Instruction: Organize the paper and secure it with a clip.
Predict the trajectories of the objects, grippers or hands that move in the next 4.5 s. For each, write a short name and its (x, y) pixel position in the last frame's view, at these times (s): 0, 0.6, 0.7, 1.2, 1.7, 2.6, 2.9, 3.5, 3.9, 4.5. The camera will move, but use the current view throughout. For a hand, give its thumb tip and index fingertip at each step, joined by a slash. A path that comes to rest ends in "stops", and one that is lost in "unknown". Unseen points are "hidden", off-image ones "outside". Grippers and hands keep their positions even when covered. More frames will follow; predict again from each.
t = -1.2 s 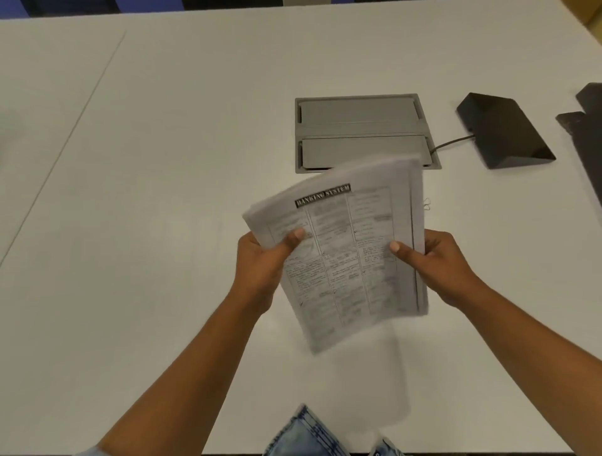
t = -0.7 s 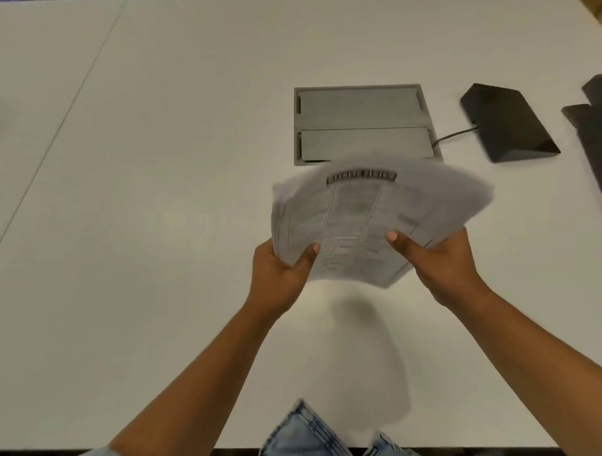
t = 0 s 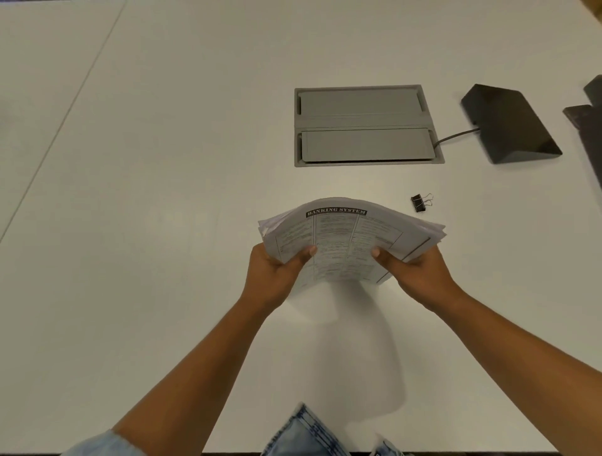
stack of printed papers: (344, 241) (346, 227) (342, 238) (324, 283) (327, 276) (327, 268) (328, 267) (326, 264) (326, 261) (329, 255)
black binder clip: (420, 202) (420, 202) (420, 202) (420, 202) (419, 198) (382, 202) (342, 193) (311, 186) (311, 195) (307, 191)
left hand: (314, 246)/(312, 225) (320, 243)/(318, 228) (314, 236)/(312, 223) (289, 221)/(298, 219) (298, 220)/(308, 217) (296, 217)/(303, 217) (296, 217)/(303, 215) (297, 215)/(305, 213) (300, 213)/(307, 211) (295, 207)/(299, 205)
right hand: (373, 250)/(376, 224) (369, 252)/(367, 232) (370, 258)/(368, 239) (372, 289)/(365, 282) (428, 192)/(436, 196) (388, 202)/(392, 200) (352, 202)/(348, 193) (320, 194)/(313, 180) (317, 199)/(312, 191) (356, 209)/(356, 205)

